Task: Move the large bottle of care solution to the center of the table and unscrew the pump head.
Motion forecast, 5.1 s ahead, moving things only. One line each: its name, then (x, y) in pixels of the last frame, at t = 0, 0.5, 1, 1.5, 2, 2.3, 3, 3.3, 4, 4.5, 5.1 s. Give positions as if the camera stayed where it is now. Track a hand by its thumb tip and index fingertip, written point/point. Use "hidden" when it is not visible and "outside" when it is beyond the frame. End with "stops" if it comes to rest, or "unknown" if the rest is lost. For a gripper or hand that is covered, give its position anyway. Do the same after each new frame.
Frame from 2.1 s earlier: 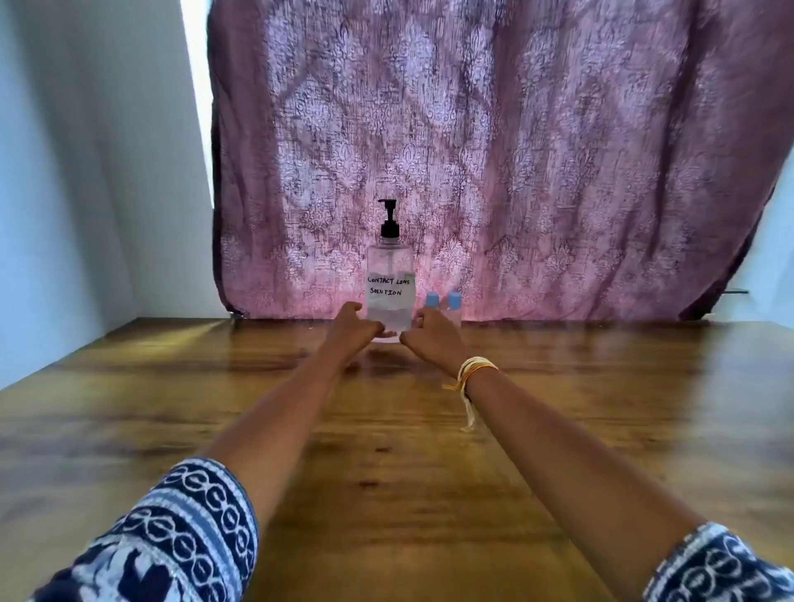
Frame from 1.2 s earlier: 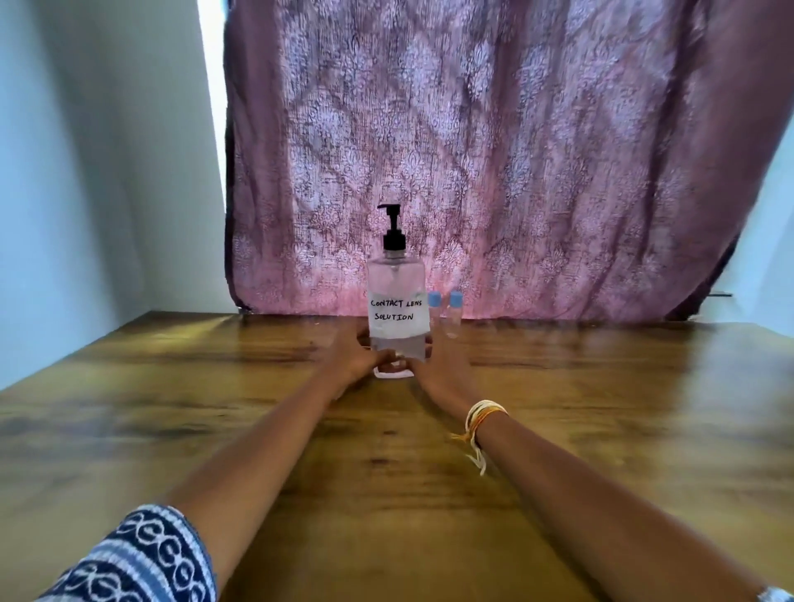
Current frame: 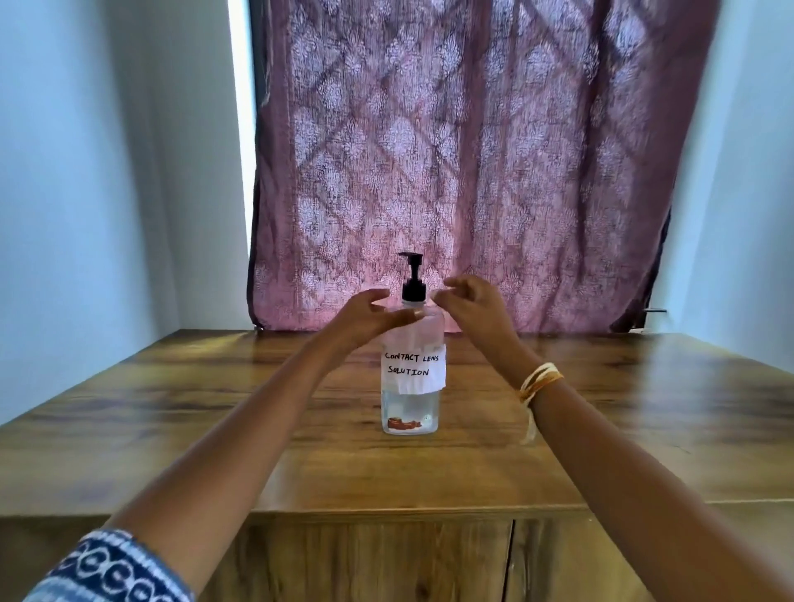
left hand: (426, 315)/(398, 298) (427, 323)/(423, 312) stops
right hand: (428, 293)/(439, 286) (393, 293)/(406, 289) (408, 300)/(401, 286) (410, 304)/(411, 271) (403, 305)/(407, 277) (412, 306)/(405, 277) (401, 301)/(408, 276) (409, 300)/(413, 283) (404, 296)/(401, 281) (398, 296)/(400, 280) (409, 296)/(407, 279)

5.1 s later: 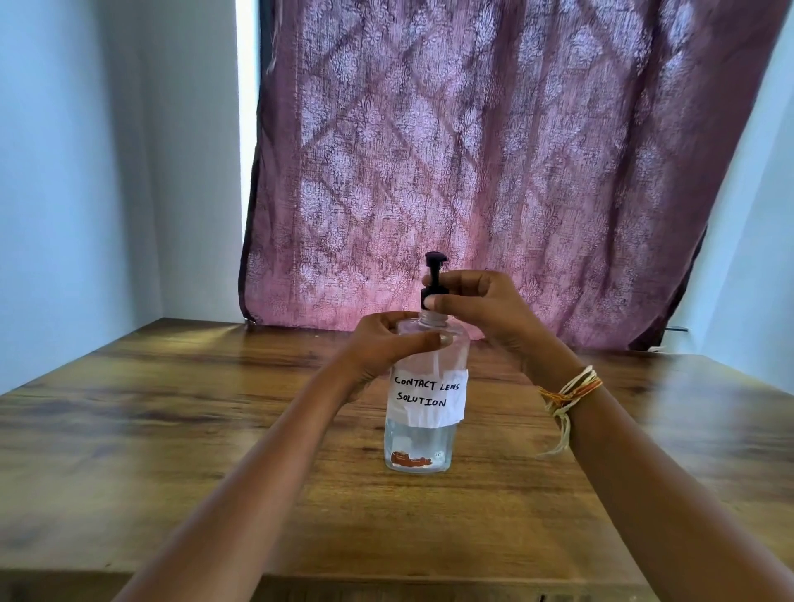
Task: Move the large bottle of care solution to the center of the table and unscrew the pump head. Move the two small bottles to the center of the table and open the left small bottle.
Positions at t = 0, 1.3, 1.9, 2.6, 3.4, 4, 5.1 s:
large clear labeled solution bottle: (424, 395) (427, 396) (427, 398) (424, 388) (464, 393) (586, 384) (590, 380)
black pump head with tube: (434, 284) (528, 93) (563, 263) (531, 434) (562, 448) (687, 465) (685, 464)
left hand: (444, 343)/(437, 329) (446, 347)/(437, 335) (458, 347)/(438, 332) (416, 471)/(392, 400) (463, 457)/(441, 419) (592, 440)/(556, 417) (498, 409)/(486, 383)
right hand: (429, 307)/(427, 285) (507, 106)/(511, 104) (527, 272)/(550, 261) (514, 437)/(530, 432) (546, 431)/(565, 445) (668, 445)/(687, 463) (540, 440)/(531, 414)

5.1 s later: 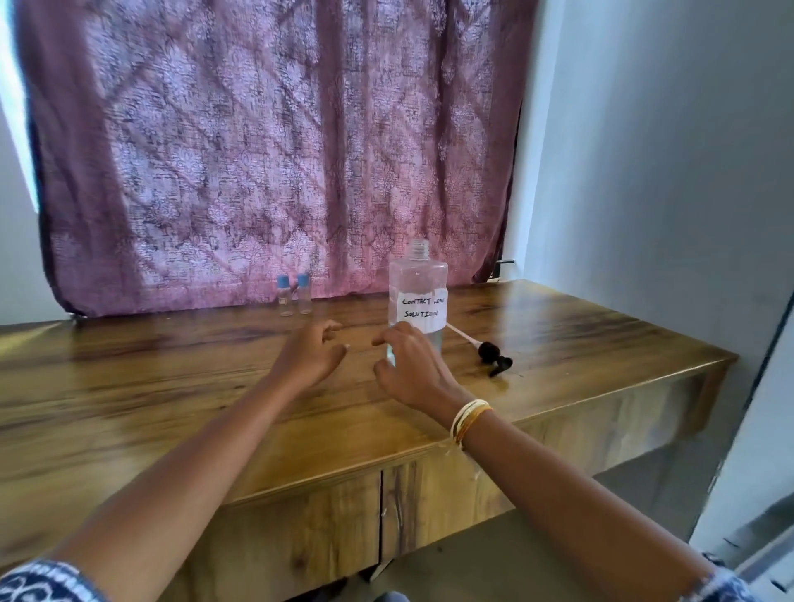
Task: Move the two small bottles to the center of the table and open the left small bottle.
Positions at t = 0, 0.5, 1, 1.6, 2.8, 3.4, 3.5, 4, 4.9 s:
small clear bottle: (284, 302) (284, 302) (286, 301) (276, 315) (265, 372) (265, 378) (265, 378) (267, 383) (263, 387)
small blue screw cap: (283, 282) (283, 282) (284, 282) (275, 292) (261, 342) (256, 342) (256, 342) stops
small clear bottle with blue cap: (304, 294) (304, 294) (303, 292) (301, 308) (305, 354) hidden hidden hidden hidden
left hand: (344, 344)/(335, 325) (282, 319)/(275, 312) (287, 309)/(271, 291) (282, 327)/(270, 311) (276, 373)/(254, 354) (262, 364)/(270, 358) (262, 365)/(273, 357) (276, 365)/(277, 362) (272, 373)/(280, 367)
right hand: (378, 360)/(373, 341) (312, 319)/(312, 319) (295, 304)/(304, 295) (291, 328)/(309, 317) (303, 372)/(329, 344) (253, 351)/(256, 329) (251, 351)/(253, 332) (243, 355)/(264, 339) (247, 360)/(262, 332)

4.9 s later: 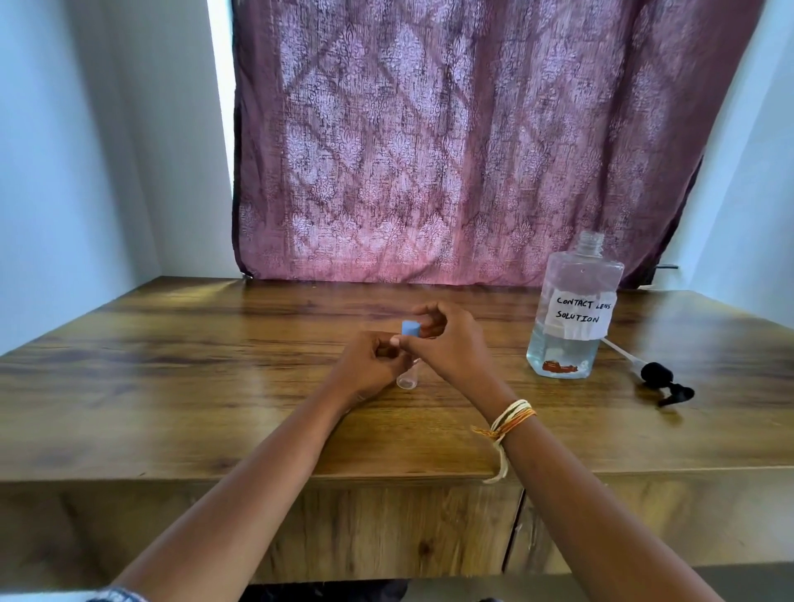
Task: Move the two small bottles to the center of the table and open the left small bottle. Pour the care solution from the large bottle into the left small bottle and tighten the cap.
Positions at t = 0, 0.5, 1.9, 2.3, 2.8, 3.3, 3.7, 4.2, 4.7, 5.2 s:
large clear labeled solution bottle: (574, 308) (574, 308) (574, 308) (574, 308) (574, 308) (574, 308) (574, 308) (574, 312) (571, 321) (533, 320)
small clear bottle: (407, 369) (406, 366) (407, 364) (415, 363) (410, 356) (411, 356) (443, 367) (448, 368) stops
small blue screw cap: (411, 329) (408, 329) (434, 315) (494, 334) (480, 350) stops
left hand: (417, 356)/(426, 352) (416, 358)/(422, 353) (419, 361)/(421, 356) (421, 366)/(425, 349) (413, 361)/(417, 341) (419, 365)/(415, 346) (451, 373)/(446, 351) (465, 374)/(455, 356) (466, 366)/(454, 353) (464, 366)/(457, 348)
right hand: (396, 340)/(411, 314) (407, 341)/(417, 312) (435, 322)/(445, 307) (484, 338)/(485, 335) (477, 360)/(482, 347) (494, 374)/(500, 355) (585, 315)/(598, 317) (555, 282)/(604, 261) (548, 281)/(574, 263) (496, 343)/(512, 290)

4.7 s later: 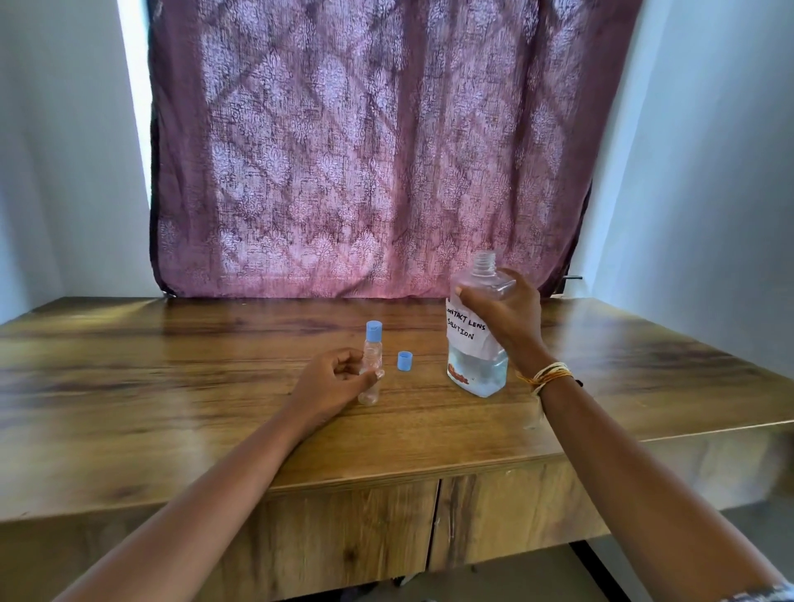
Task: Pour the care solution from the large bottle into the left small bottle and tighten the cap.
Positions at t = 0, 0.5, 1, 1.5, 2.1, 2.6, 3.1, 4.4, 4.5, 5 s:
large clear labeled solution bottle: (479, 326) (446, 327) (447, 339) (447, 330) stops
right hand: (457, 291)/(479, 275) (413, 350)/(426, 300) (405, 359)/(405, 313) (405, 356)/(403, 311) (404, 351)/(404, 310) (404, 348)/(404, 308) (403, 343)/(405, 307) (404, 341)/(405, 303) (405, 340)/(405, 303) (403, 347)/(404, 307)

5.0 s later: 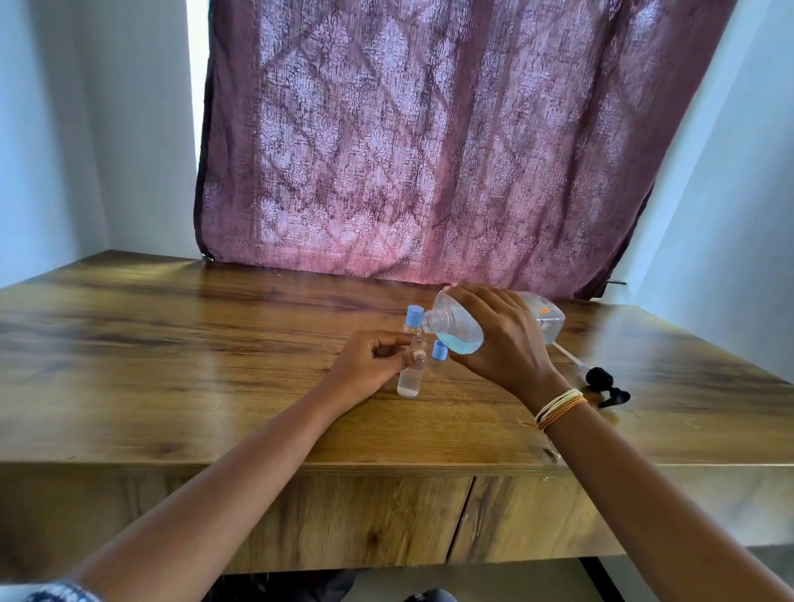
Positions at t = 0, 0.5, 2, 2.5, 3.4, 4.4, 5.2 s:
large clear labeled solution bottle: (494, 319) (483, 303) (505, 314) (511, 303) stops
small blue screw cap: (439, 351) (439, 351) (439, 351) (439, 351) (441, 350) (416, 329) (422, 339)
right hand: (445, 337)/(451, 295) (447, 319)/(467, 268) (480, 362)/(497, 332) (489, 356)/(502, 321) (447, 361)/(433, 344) (414, 337)/(412, 318) (426, 344)/(413, 313)

